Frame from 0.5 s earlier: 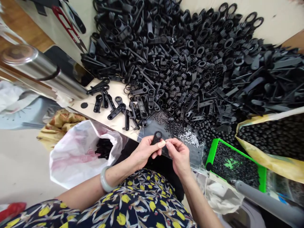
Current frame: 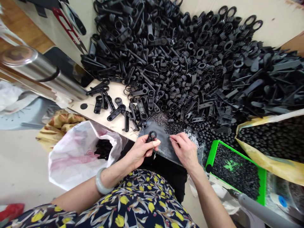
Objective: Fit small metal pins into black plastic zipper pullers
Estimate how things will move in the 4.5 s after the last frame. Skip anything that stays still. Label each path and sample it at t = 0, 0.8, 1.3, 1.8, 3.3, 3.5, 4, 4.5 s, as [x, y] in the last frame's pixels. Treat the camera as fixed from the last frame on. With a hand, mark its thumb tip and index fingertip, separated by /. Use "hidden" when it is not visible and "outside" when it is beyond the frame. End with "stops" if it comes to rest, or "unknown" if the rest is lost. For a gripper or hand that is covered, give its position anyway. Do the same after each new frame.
black plastic ring-ended puller: [151, 138] [152, 140] [153, 138] [155, 138] [159, 141] stops
thin metal pin tool: [170, 137] [164, 140] [163, 141] [165, 142] [165, 146] stops
left hand: [162, 141]/[156, 143] [162, 140]/[160, 145] [162, 141]/[160, 145] [164, 140]/[162, 146] [166, 146]/[163, 151] [166, 146]/[161, 149] [167, 146]/[161, 151] [167, 148]/[164, 151]
right hand: [173, 139]/[169, 137] [165, 140]/[164, 141] [165, 142]/[164, 142] [167, 146]/[163, 142] [166, 149]/[165, 146] [167, 149]/[164, 146] stops

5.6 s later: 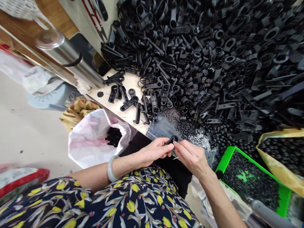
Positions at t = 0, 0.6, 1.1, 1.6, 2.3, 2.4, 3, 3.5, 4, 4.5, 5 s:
black plastic ring-ended puller: [170, 141] [170, 141] [170, 139] [170, 140] [170, 139] [169, 139] [164, 137] [118, 96] [125, 97] stops
thin metal pin tool: [176, 158] [175, 158] [183, 140] [175, 144] [175, 144] [175, 144] [175, 151] [183, 138] [177, 134] [174, 131] [179, 129]
left hand: [178, 147]/[173, 151] [176, 144]/[169, 151] [176, 142]/[172, 149] [177, 142]/[172, 149] [176, 142]/[171, 149] [176, 142]/[172, 148] [172, 144]/[170, 149] [122, 98]/[121, 90] [135, 108]/[137, 104] [168, 128]/[172, 127] [173, 127]/[175, 126]
right hand: [177, 147]/[172, 145] [177, 147]/[173, 144] [187, 150]/[182, 137] [184, 153]/[177, 144] [185, 153]/[178, 143] [185, 154]/[178, 144] [189, 165]/[179, 154] [183, 139]/[184, 138] [179, 134]/[177, 134] [176, 130]/[174, 131] [181, 131]/[179, 131]

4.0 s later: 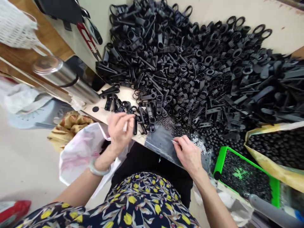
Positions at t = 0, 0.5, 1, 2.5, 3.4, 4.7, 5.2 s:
thin metal pin tool: [173, 141] [170, 138] [175, 136] [177, 137] [188, 148] [174, 149] [174, 148]
left hand: [132, 121]/[133, 116] [165, 137]/[168, 135] [170, 135]/[171, 134] [164, 137]/[165, 139] [178, 144]/[178, 146] [175, 149]/[173, 152] [175, 147]/[174, 153]
right hand: [176, 141]/[174, 141] [172, 137]/[170, 138] [177, 138]/[175, 138] [178, 139]/[175, 139] [191, 150]/[187, 149] [175, 150]/[175, 148] [177, 151]/[174, 149]

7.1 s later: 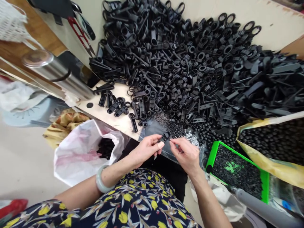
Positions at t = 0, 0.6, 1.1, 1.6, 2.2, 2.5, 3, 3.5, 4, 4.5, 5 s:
black plastic ring-ended puller: [164, 138] [164, 140] [162, 141] [160, 141] [160, 137] [161, 137] [161, 137] [160, 140] [160, 146] [116, 107] [117, 108]
thin metal pin tool: [171, 141] [171, 156] [168, 157] [167, 143] [166, 141] [166, 141] [165, 140] [164, 144] [166, 149] [165, 137] [166, 137]
left hand: [167, 143]/[165, 140] [168, 145]/[168, 140] [168, 144]/[166, 143] [167, 141]/[164, 143] [164, 139]/[163, 140] [164, 138]/[163, 140] [164, 138]/[162, 140] [164, 140]/[160, 143] [163, 148]/[163, 146] [118, 109]/[118, 108] [113, 110]/[115, 107]
right hand: [172, 143]/[169, 142] [171, 145]/[167, 142] [169, 146]/[165, 145] [171, 146]/[167, 143] [174, 150]/[167, 142] [173, 148]/[167, 141] [174, 149]/[167, 140] [173, 153]/[165, 145] [170, 153]/[165, 155] [169, 142]/[165, 140] [166, 139]/[168, 136]

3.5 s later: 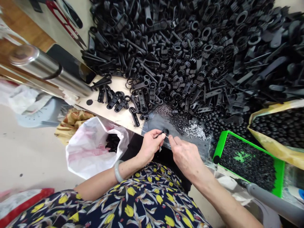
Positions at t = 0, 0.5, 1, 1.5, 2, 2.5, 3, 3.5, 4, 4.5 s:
black plastic ring-ended puller: [163, 133] [164, 140] [115, 102] stops
black plastic ring-ended puller: [134, 117] [134, 117] [134, 117] [134, 117] [131, 113] [153, 124] [164, 128] stops
thin metal pin tool: [168, 137] [170, 142] [168, 130] [169, 130] [173, 129] [173, 125] [166, 122] [169, 134] stops
left hand: [168, 134]/[164, 136] [167, 142]/[168, 139] [118, 104]/[118, 103] [112, 105]/[114, 102] [134, 118]/[130, 124] [156, 129]/[154, 118] [155, 128]/[161, 127] [169, 134]/[167, 138] [169, 135]/[170, 138] [166, 134]/[164, 141]
right hand: [178, 146]/[169, 138] [175, 146]/[169, 148] [173, 135]/[169, 133] [170, 132]/[172, 128] [174, 129]/[173, 128] [175, 126]/[173, 126] [168, 124]/[168, 125] [171, 136]/[169, 135] [172, 137]/[170, 137] [171, 139]/[168, 138]

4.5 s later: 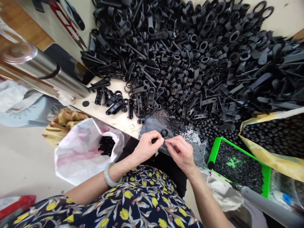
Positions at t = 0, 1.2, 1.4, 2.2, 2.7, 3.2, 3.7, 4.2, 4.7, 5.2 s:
thin metal pin tool: [165, 141] [176, 134] [173, 133] [165, 133] [166, 133] [166, 136] [165, 139] [167, 137] [165, 147] [164, 149]
left hand: [164, 139]/[162, 146] [160, 134]/[160, 138] [161, 134]/[160, 137] [163, 133]/[162, 136] [164, 135]/[164, 137] [165, 137]/[165, 141] [165, 141]/[166, 144] [164, 143]/[161, 129] [166, 145]/[166, 136] [166, 139]/[165, 139]
right hand: [168, 144]/[165, 143] [178, 135]/[175, 133] [175, 134]/[173, 135] [167, 134]/[166, 135] [168, 134]/[167, 135] [168, 140]/[165, 138] [168, 142]/[164, 140] [170, 140]/[166, 137] [168, 142]/[163, 137] [168, 142]/[161, 139]

